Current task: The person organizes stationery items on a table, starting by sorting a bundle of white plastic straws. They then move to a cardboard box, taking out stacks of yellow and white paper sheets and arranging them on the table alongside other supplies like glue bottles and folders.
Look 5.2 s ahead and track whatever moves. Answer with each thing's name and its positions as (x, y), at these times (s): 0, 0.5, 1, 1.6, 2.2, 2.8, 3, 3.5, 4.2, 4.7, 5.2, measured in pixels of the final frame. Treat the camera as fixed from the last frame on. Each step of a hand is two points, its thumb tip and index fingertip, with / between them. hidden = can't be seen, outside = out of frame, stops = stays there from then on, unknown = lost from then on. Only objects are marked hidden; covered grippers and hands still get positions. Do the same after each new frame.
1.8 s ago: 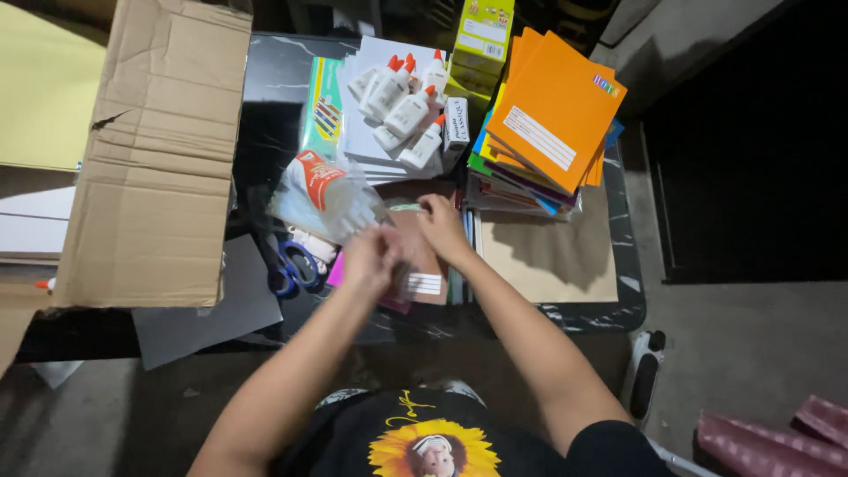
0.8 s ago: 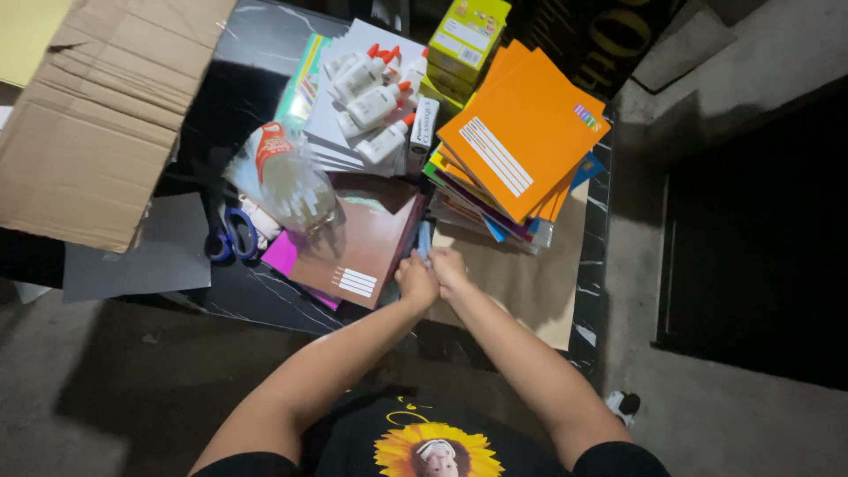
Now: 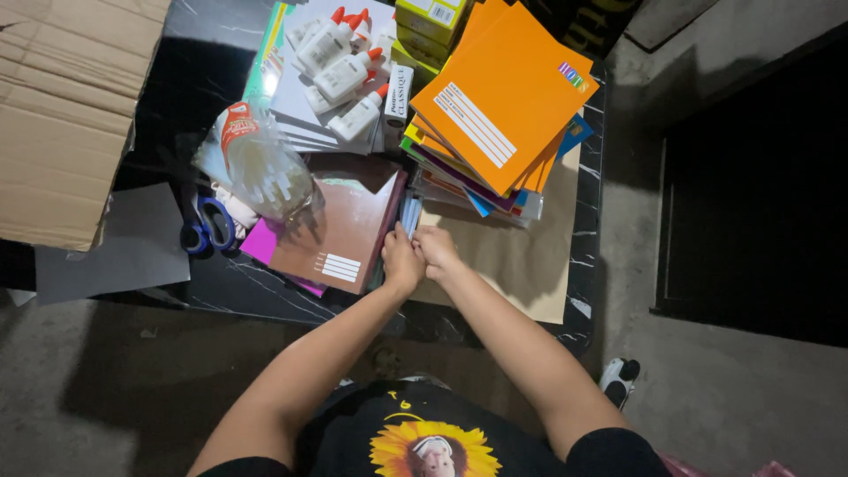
clear plastic bag with red label: (260, 163) (260, 163) (260, 163) (260, 163) (260, 163) (260, 163) (260, 163) (260, 163) (320, 163) (336, 162) (347, 164)
bundle of white plastic straws: (409, 231) (409, 228) (398, 230) (395, 241) (420, 247) (443, 249) (446, 248) (402, 266) (385, 211) hidden hidden
left hand: (417, 244)/(398, 220) (412, 235)/(408, 235) (408, 237)/(410, 234) (405, 241)/(400, 241) (417, 223)/(430, 223) (443, 222)/(456, 224) (450, 236)/(453, 233) (396, 245)/(397, 242) (376, 182)/(384, 179) (375, 219)/(374, 182) (365, 213)/(367, 195)
right hand: (412, 232)/(413, 235) (416, 214)/(414, 231) (403, 216)/(417, 216) (415, 225)/(424, 225) (418, 226)/(436, 246) (450, 238)/(466, 246) (445, 206)/(456, 221) (353, 203)/(359, 204) (391, 190)/(387, 177) (401, 195)/(400, 170) (409, 166)/(412, 167)

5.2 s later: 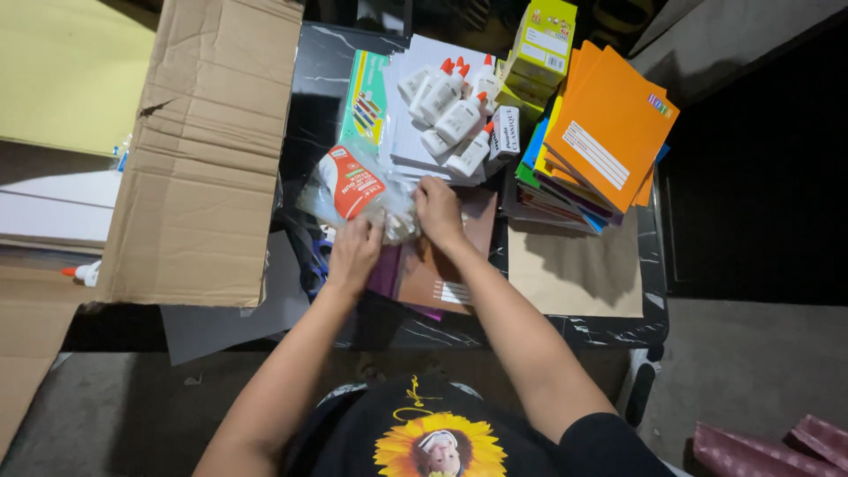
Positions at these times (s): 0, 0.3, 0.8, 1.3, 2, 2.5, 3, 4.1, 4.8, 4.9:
clear plastic bag with red label: (359, 192) (379, 192) (351, 180) (342, 170) (374, 204) (517, 284) (551, 278) (521, 272) (559, 274) (559, 274)
stack of yellow paper sheets: (69, 77) (69, 77) (69, 77) (69, 77) (69, 77) (69, 77) (69, 77) (69, 77) outside outside
left hand: (375, 238)/(377, 220) (355, 215)/(354, 182) (317, 194)/(320, 192) (368, 204)/(327, 162) (383, 215)/(390, 189) (554, 358)/(594, 343) (528, 327)/(561, 309) (457, 266)/(462, 246) (13, 119)/outside (16, 122)/outside
right hand: (417, 191)/(420, 192) (430, 166)/(430, 167) (429, 145)/(432, 149) (382, 194)/(392, 163) (362, 249)/(380, 230) (509, 301)/(498, 279) (552, 305)/(549, 299) (487, 280)/(496, 260) (341, 248)/(337, 219) (342, 247)/(338, 220)

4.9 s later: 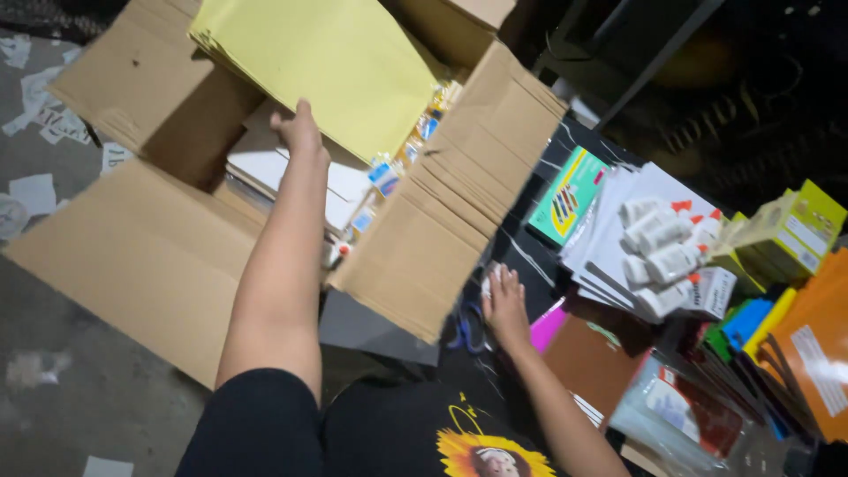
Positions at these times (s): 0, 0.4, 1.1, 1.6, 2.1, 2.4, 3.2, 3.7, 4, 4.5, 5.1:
stack of yellow paper sheets: (325, 60) (296, 42) (396, 33) (437, 190) (462, 219) (530, 243) (522, 267) (538, 280) (545, 281) (547, 282) (552, 285)
left hand: (308, 102)/(276, 111) (316, 96)/(322, 99) (384, 112)/(354, 62) (391, 159)/(389, 140) (404, 201)/(402, 160) (473, 250)/(469, 181) (482, 267)/(488, 209) (515, 285)/(525, 250) (524, 294)/(532, 250) stops
right hand: (484, 299)/(493, 274) (509, 221)/(517, 203) (428, 88)/(431, 78) (500, 198)/(481, 188) (506, 251)/(507, 228) (562, 277)/(561, 260) (529, 306)/(548, 301) (532, 279)/(535, 271) (537, 282)/(536, 275) (560, 297)/(571, 276) (539, 284)/(562, 278)

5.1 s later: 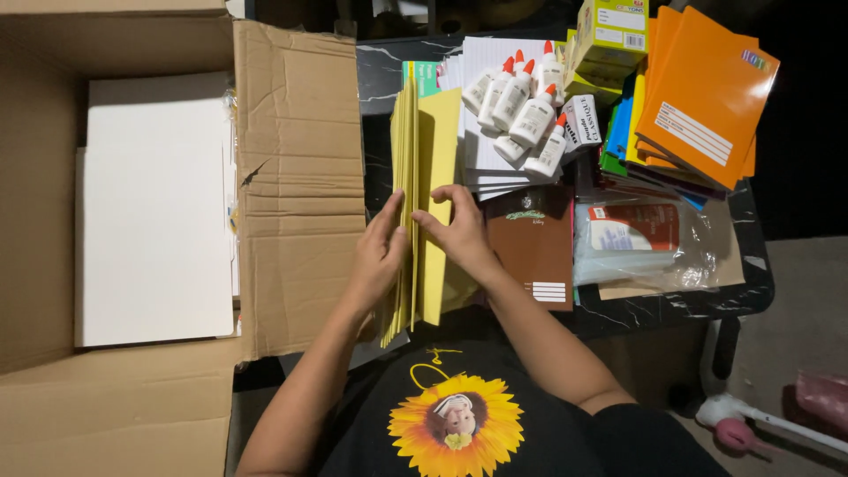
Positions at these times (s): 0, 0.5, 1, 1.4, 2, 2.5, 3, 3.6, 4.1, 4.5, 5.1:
stack of yellow paper sheets: (417, 212) (423, 212) (423, 213) (425, 214) (427, 215) (429, 210) (433, 179) (432, 179) (433, 182) (438, 185) (435, 190)
left hand: (403, 229)/(395, 192) (404, 233)/(400, 193) (409, 236)/(400, 196) (417, 236)/(405, 194) (415, 230)/(410, 194) (414, 219)/(408, 180) (408, 180)/(417, 153) (409, 175)/(404, 152) (412, 178)/(409, 156) (426, 187)/(420, 161) (412, 187)/(414, 167)
right hand: (419, 215)/(438, 195) (427, 209)/(437, 206) (432, 218)/(441, 207) (434, 211)/(437, 202) (439, 204)/(438, 196) (439, 197)/(444, 187) (441, 161)/(438, 147) (449, 162)/(446, 142) (442, 165)/(449, 139) (439, 165)/(452, 153) (449, 171)/(442, 131)

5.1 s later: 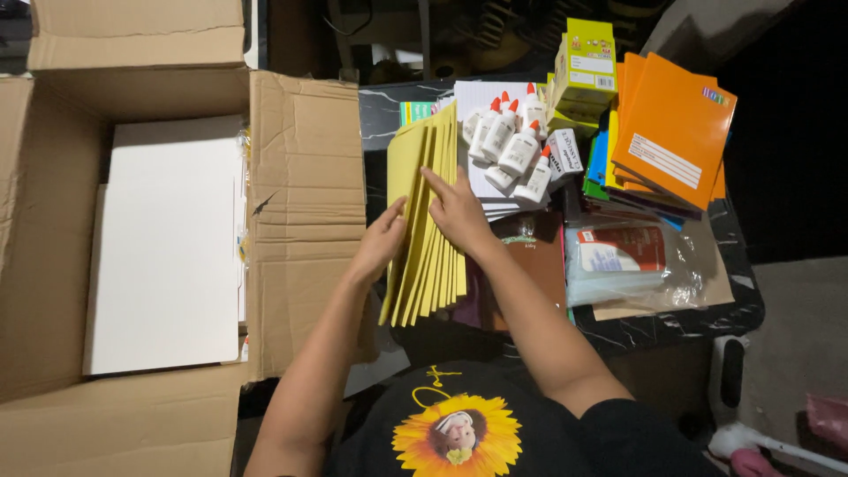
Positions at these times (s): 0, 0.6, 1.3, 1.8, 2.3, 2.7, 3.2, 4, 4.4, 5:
stack of yellow paper sheets: (424, 219) (410, 209) (396, 219) (547, 172) (576, 229) (508, 186) (364, 104) (338, 149) (335, 137) (353, 141)
left hand: (403, 216)/(404, 198) (388, 213)/(378, 194) (354, 275)/(354, 233) (424, 233)/(425, 207) (481, 244)/(478, 222) (378, 182)/(378, 177) (259, 172)/(308, 161) (321, 237)/(302, 234) (328, 226)/(306, 225) (371, 212)/(376, 187)
right hand: (436, 200)/(427, 164) (388, 221)/(372, 213) (429, 206)/(409, 206) (572, 209)/(573, 190) (602, 251)/(605, 233) (558, 241)/(565, 226) (418, 132)/(414, 128) (384, 147)/(406, 132) (412, 162)/(409, 148) (431, 180)/(446, 176)

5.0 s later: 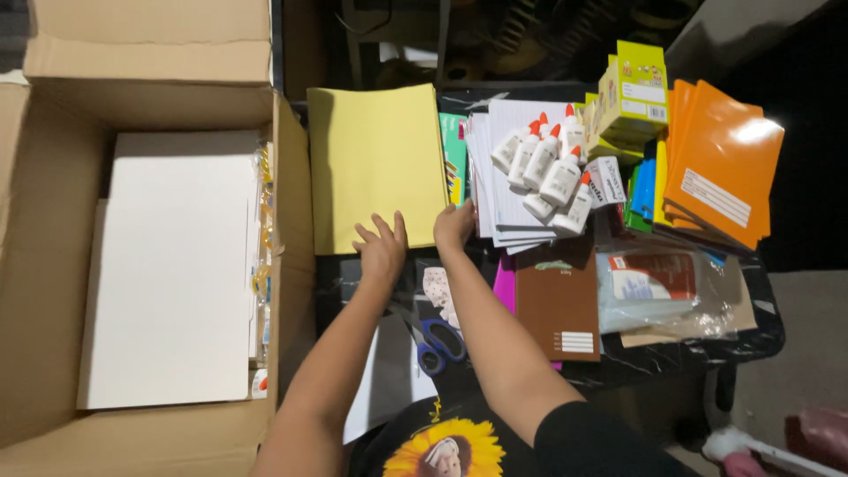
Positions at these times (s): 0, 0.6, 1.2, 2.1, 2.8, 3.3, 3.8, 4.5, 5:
stack of yellow paper sheets: (378, 170) (382, 177) (377, 185) (230, 235) stops
stack of white paper sheets: (172, 269) (172, 269) (172, 269) (172, 269) (114, 268) (105, 264) (152, 265) (170, 271) (161, 280)
green pen box: (454, 159) (452, 159) (448, 171) (311, 236) stops
left hand: (390, 241)/(395, 214) (416, 234)/(422, 205) (423, 244)/(424, 217) (207, 312)/(154, 269) (184, 299)/(148, 258) (138, 280)/(110, 260) (84, 305)/(35, 318) (78, 300)/(47, 317) (58, 307)/(65, 314)
right hand: (452, 205)/(468, 200) (449, 198)/(448, 207) (434, 227)/(448, 199) (177, 231)/(189, 233) (188, 227)/(185, 235) (158, 221)/(165, 235) (211, 229)/(214, 234) (214, 229)/(223, 234) (205, 237)/(218, 239)

